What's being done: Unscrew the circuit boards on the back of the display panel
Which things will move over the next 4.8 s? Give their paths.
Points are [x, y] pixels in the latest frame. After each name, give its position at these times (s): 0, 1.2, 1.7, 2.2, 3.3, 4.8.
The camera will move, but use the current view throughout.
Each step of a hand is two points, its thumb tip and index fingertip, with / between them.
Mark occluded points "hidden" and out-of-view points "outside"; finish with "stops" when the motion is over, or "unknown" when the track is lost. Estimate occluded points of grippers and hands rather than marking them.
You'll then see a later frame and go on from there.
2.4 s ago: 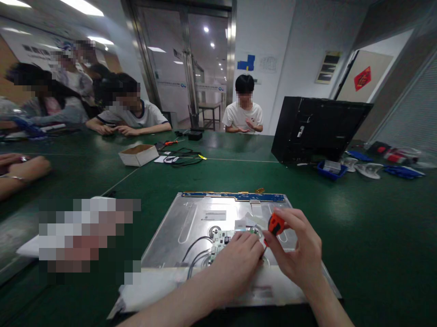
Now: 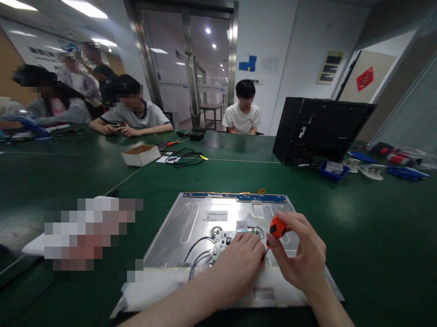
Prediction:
orange and black screwdriver: [276, 230] [277, 230] [279, 230] [281, 233] [288, 234] [293, 247]
green circuit board with cables: [230, 243] [230, 243] [230, 243] [230, 243] [230, 243] [237, 250]
right hand: [274, 235]/[275, 216] [272, 233]/[276, 216] [273, 233]/[275, 215] [273, 233]/[278, 216] [279, 234]/[287, 216] [287, 244]/[286, 244]

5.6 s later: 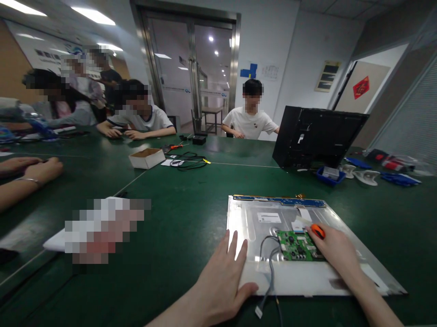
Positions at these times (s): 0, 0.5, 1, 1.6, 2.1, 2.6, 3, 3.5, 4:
orange and black screwdriver: [318, 232] [341, 233] [353, 230] [382, 260] [369, 238] [342, 219] [338, 224] [337, 221] [370, 238]
silver display panel: [297, 242] [318, 240] [328, 237] [329, 236] [336, 236] [350, 234] [351, 235] [349, 233] [355, 231]
green circuit board with cables: [300, 245] [321, 245] [332, 242] [332, 240] [339, 240] [350, 240] [350, 242] [350, 242] [355, 231]
left hand: [255, 287]/[245, 243] [288, 277]/[270, 237] [304, 271]/[282, 233] [309, 269]/[286, 231] [312, 265]/[290, 229] [333, 262]/[307, 227] [333, 261]/[307, 228] [334, 262]/[308, 227] [345, 259]/[315, 224]
right hand: [308, 226]/[310, 232] [334, 233]/[332, 234] [346, 230]/[342, 228] [369, 253]/[365, 255] [363, 236]/[360, 237] [326, 219]/[335, 227] [334, 224]/[332, 227] [331, 221]/[327, 223] [352, 234]/[355, 241]

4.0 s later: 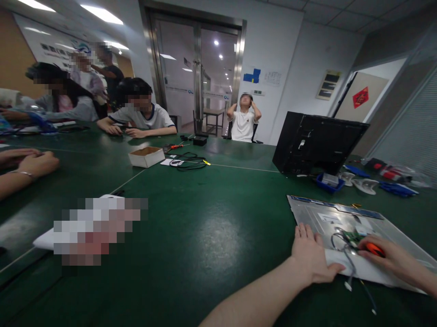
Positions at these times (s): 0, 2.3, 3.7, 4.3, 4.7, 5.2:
orange and black screwdriver: [374, 249] [356, 246] hidden [287, 281] [268, 250] [252, 229]
silver display panel: [358, 241] [375, 237] [240, 265] [210, 263] stops
green circuit board with cables: [359, 241] hidden [249, 269] [216, 268] [210, 268] [210, 268]
left hand: [349, 270]/[317, 232] [292, 304]/[290, 285] [208, 233]/[213, 218] [179, 229]/[186, 215] [196, 220]/[197, 221] [197, 235]/[200, 235]
right hand: [355, 244]/[358, 251] [348, 250]/[351, 262] unknown

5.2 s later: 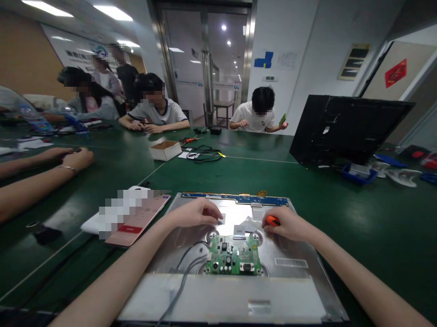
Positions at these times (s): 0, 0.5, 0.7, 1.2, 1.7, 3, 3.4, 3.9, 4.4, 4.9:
orange and black screwdriver: [272, 221] [260, 216] [236, 212] [208, 229] [209, 219] [259, 250] [259, 219] [279, 218] [281, 223] [285, 232]
green circuit board with cables: [234, 256] [234, 256] [234, 256] [234, 256] [234, 256] [235, 241] [233, 228] [253, 228] [254, 228] [253, 235]
left hand: [218, 224]/[220, 224] [217, 220]/[216, 222] [213, 218]/[213, 219] [211, 217]/[211, 218] [211, 217]/[212, 218] [218, 214]/[215, 217] [224, 210]/[218, 214] [237, 210]/[234, 213] [237, 212]/[235, 213] [237, 212]/[233, 218]
right hand: [267, 229]/[264, 231] [257, 220]/[253, 224] [233, 216]/[231, 219] [206, 236]/[203, 234] [207, 226]/[204, 224] [244, 245]/[242, 239] [243, 220]/[242, 220] [262, 218]/[260, 220] [264, 218]/[259, 220] [265, 235]/[260, 229]

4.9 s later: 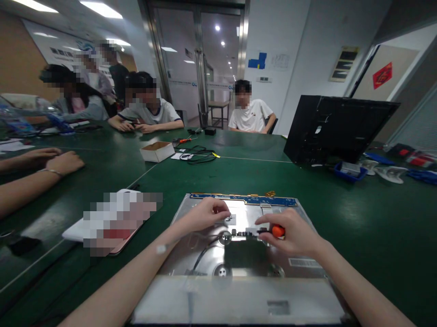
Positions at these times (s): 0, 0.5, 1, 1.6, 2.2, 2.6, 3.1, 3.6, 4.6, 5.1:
orange and black screwdriver: [278, 232] [266, 245] [257, 253] [267, 242] [286, 215] [279, 219] [277, 222] stops
green circuit board with cables: [247, 236] [246, 256] stops
left hand: [231, 213]/[227, 219] [229, 213]/[226, 219] [228, 215]/[226, 218] [226, 220]/[226, 220] [225, 219]/[225, 221] [223, 215]/[223, 218] stops
right hand: [259, 235]/[254, 229] [254, 276]/[245, 240] [250, 280]/[234, 239] [252, 267]/[240, 236] [285, 189]/[268, 206] [278, 194]/[263, 212] [277, 194]/[261, 214] stops

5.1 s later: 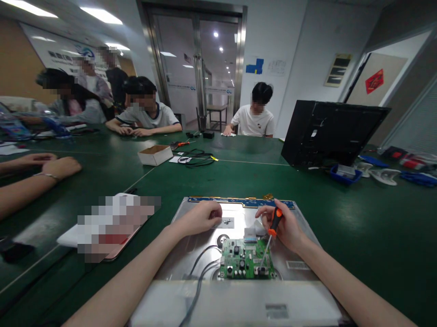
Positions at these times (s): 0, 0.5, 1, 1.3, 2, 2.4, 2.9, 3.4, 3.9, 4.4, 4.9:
left hand: [219, 220]/[218, 222] [220, 219]/[220, 221] [220, 218]/[220, 221] [222, 223]/[225, 220] [223, 219]/[230, 224] [223, 219]/[226, 223] [221, 219]/[222, 218] [217, 219]/[218, 222] [219, 217]/[218, 218] [223, 242]/[220, 236] [226, 247]/[225, 238]

